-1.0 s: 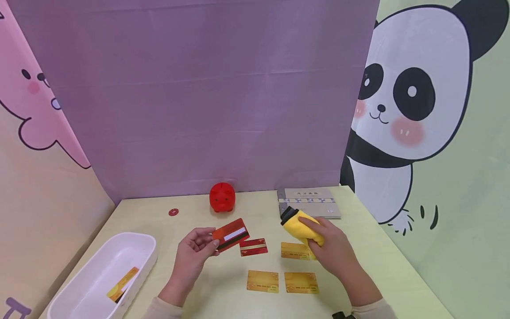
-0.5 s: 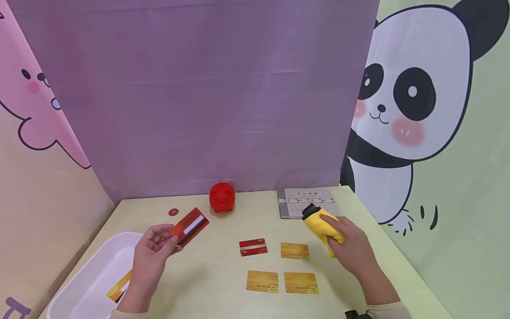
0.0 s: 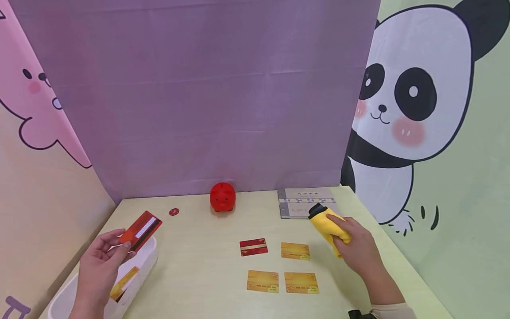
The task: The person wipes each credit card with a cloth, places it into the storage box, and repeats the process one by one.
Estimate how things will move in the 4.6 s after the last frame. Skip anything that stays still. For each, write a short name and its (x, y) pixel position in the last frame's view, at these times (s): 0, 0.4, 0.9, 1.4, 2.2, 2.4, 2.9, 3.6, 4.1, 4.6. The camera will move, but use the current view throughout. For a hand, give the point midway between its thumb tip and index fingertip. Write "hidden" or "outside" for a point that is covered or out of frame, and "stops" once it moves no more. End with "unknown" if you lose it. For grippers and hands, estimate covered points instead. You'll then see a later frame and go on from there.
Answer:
red credit card: (141, 231) (123, 247) (122, 261) (127, 269) (129, 273) stops
left hand: (146, 233) (129, 248) (131, 259) (137, 266) (149, 247) (167, 239) (210, 232) (250, 238) (256, 242) (255, 244)

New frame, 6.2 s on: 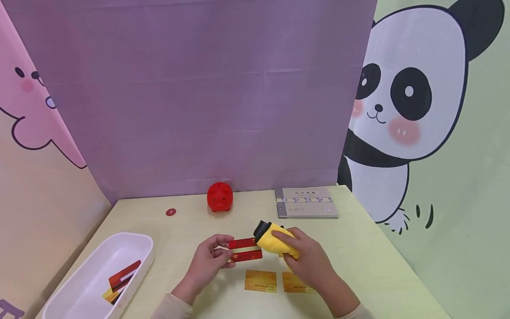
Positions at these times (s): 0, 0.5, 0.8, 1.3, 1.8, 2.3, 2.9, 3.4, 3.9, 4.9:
yellow cloth with black edge: (274, 239) (260, 246) (267, 241) (261, 244) (278, 235) (285, 233) (285, 234) (285, 234) (280, 236) (269, 240)
right hand: (286, 240) (274, 249) (278, 244) (274, 247) (289, 237) (296, 233) (296, 234) (296, 235) (290, 238) (281, 244)

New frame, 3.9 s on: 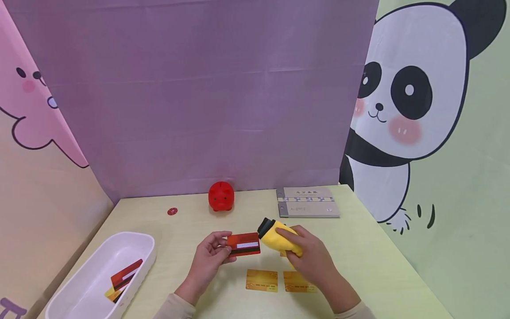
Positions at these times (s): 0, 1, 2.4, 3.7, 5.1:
red credit card: (243, 245) (244, 247) (236, 242) (209, 229) (123, 244)
yellow cloth with black edge: (279, 236) (269, 239) (290, 230) (315, 228) (323, 224)
left hand: (242, 237) (247, 239) (238, 234) (211, 226) (131, 242)
right hand: (289, 238) (280, 243) (301, 231) (325, 226) (332, 224)

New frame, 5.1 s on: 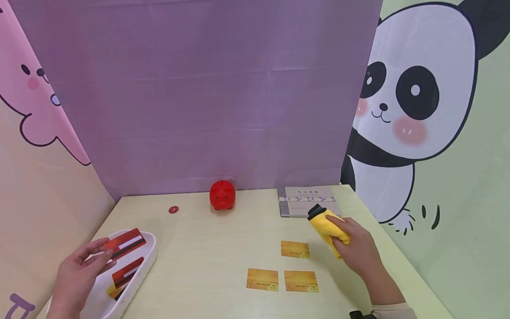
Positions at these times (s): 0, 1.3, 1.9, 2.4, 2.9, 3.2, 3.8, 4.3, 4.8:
red credit card: (125, 244) (126, 271) stops
left hand: (130, 242) (133, 252) (150, 240) (189, 233) (230, 240) (247, 247) (262, 268) (263, 272) (262, 274)

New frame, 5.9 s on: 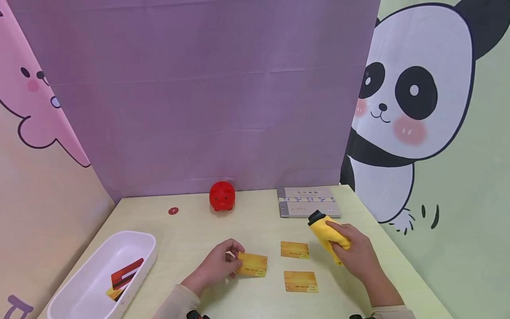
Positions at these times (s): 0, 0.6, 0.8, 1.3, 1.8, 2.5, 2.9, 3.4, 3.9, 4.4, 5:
gold credit card: (252, 265) (247, 254) (247, 252) (249, 252) (249, 251) (249, 249) (254, 256) (249, 251) (249, 249) (244, 248) (244, 249)
yellow cloth with black edge: (327, 230) (308, 230) (302, 229) (278, 236) (265, 245) (265, 245) (263, 244) (282, 236) (284, 235) stops
left hand: (254, 253) (247, 243) (247, 243) (249, 244) (250, 242) (249, 240) (253, 245) (248, 242) (248, 244) (245, 242) (245, 240)
right hand: (336, 229) (318, 228) (312, 228) (290, 238) (278, 248) (279, 248) (277, 246) (294, 238) (296, 236) stops

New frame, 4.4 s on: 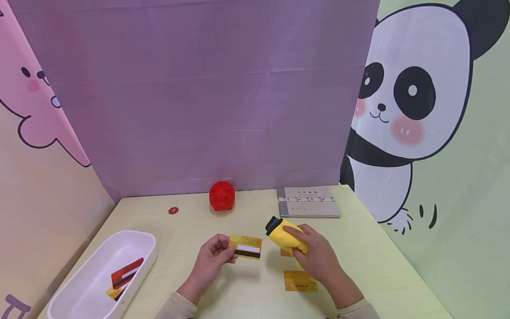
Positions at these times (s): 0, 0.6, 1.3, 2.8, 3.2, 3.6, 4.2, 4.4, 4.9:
gold credit card: (245, 247) (244, 248) (248, 250) (251, 252) (249, 248) (245, 248) (243, 245) (238, 239) (205, 229)
yellow cloth with black edge: (284, 234) (286, 233) (267, 242) (263, 238) (280, 233) (304, 232) (310, 230) (312, 230) (315, 229)
left hand: (246, 242) (245, 240) (247, 240) (251, 243) (248, 241) (244, 239) (241, 238) (237, 236) (207, 229)
right hand: (297, 235) (297, 234) (281, 244) (277, 242) (293, 235) (314, 230) (320, 227) (321, 226) (324, 226)

